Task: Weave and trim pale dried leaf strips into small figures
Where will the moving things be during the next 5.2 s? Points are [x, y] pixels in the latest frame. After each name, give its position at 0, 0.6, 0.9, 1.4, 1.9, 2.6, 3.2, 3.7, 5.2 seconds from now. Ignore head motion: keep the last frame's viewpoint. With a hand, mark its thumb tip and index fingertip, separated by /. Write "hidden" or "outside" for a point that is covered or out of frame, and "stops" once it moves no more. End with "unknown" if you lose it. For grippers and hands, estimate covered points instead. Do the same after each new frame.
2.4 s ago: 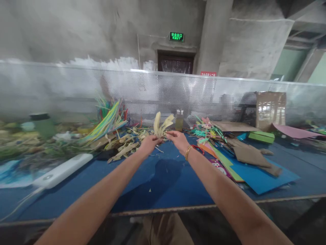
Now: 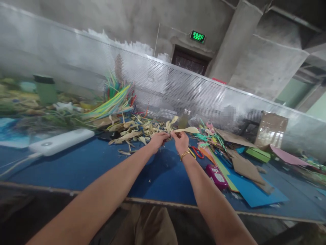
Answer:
right hand: [172, 133]/[173, 133] [175, 132]/[172, 138] [174, 132]/[173, 132] [171, 134]/[173, 134] [171, 136]/[166, 135] [171, 134]/[172, 136] [172, 135]/[172, 135] [171, 136]/[167, 134] [171, 134]/[172, 135]

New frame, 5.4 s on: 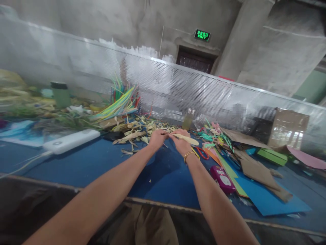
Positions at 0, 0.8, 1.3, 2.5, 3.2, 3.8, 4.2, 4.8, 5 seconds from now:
pale dried leaf strip figure: [172, 135] [172, 130] [169, 129] [163, 121] [171, 130] [169, 130] [167, 130] stops
left hand: [170, 135]/[169, 139] [170, 132]/[171, 133] [172, 130]/[170, 131] [162, 122]/[162, 125] [173, 132]/[173, 135] [170, 129]/[169, 127] [165, 124]/[162, 126] [154, 119]/[149, 119] [153, 119]/[148, 120]
right hand: [171, 134]/[170, 137] [177, 132]/[175, 135] [177, 133]/[174, 131] [173, 135]/[171, 139] [173, 133]/[171, 135] [173, 133]/[171, 135] [171, 134]/[171, 135] [173, 135]/[173, 136] [174, 134]/[173, 136]

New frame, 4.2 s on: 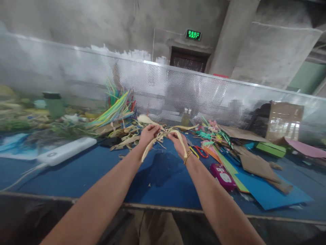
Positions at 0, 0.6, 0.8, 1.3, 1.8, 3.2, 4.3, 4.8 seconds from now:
pale dried leaf strip figure: [164, 132] [163, 132] [164, 132] [166, 132] [167, 132] [173, 132] [169, 131] [158, 124]
left hand: [161, 126]/[159, 128] [150, 122]/[145, 123] [149, 122]/[144, 123] [146, 120]/[145, 125] [150, 123]/[148, 124] [158, 128]/[155, 123] [167, 131]/[166, 130] [160, 125]/[158, 124]
right hand: [168, 135]/[168, 137] [170, 136]/[170, 137] [171, 135]/[171, 137] [175, 134]/[174, 136] [176, 133]/[176, 135] [175, 132]/[173, 131] [167, 137]/[166, 138] [169, 144]/[166, 144]

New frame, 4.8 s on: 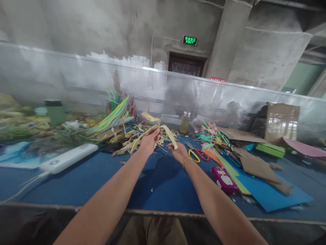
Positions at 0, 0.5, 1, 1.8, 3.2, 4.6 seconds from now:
pale dried leaf strip figure: [159, 129] [160, 130] [160, 130] [162, 131] [166, 134] [166, 134]
left hand: [161, 130]/[158, 128] [161, 130]/[158, 128] [160, 130]/[158, 129] [162, 132]/[159, 130] [165, 134]/[163, 133] [165, 135]/[163, 132]
right hand: [169, 148]/[167, 148] [168, 152]/[169, 154] [173, 143]/[175, 144] [180, 140]/[182, 141] unknown

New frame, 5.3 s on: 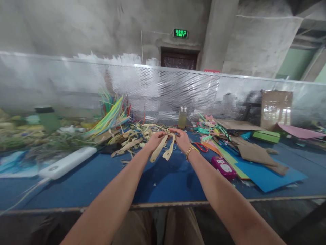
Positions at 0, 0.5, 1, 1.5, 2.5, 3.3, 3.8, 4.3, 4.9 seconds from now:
right hand: [170, 135]/[169, 130] [170, 136]/[169, 135] [171, 134]/[171, 131] [172, 133]/[173, 133] [168, 137]/[169, 139] [170, 135]/[166, 135] [170, 136]/[168, 132] [170, 134]/[172, 136] [171, 133]/[174, 134]

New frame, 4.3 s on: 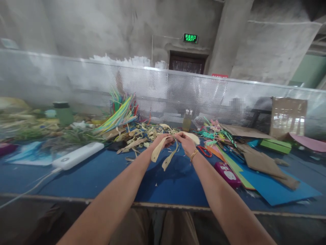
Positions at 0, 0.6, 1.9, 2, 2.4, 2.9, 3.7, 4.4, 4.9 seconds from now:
left hand: [175, 140]/[174, 141] [175, 140]/[174, 139] [173, 138]/[172, 137] [173, 139]/[172, 138] [172, 138]/[170, 137] [170, 136]/[166, 138] [173, 137]/[168, 136] [175, 138]/[172, 138] [173, 140]/[172, 141]

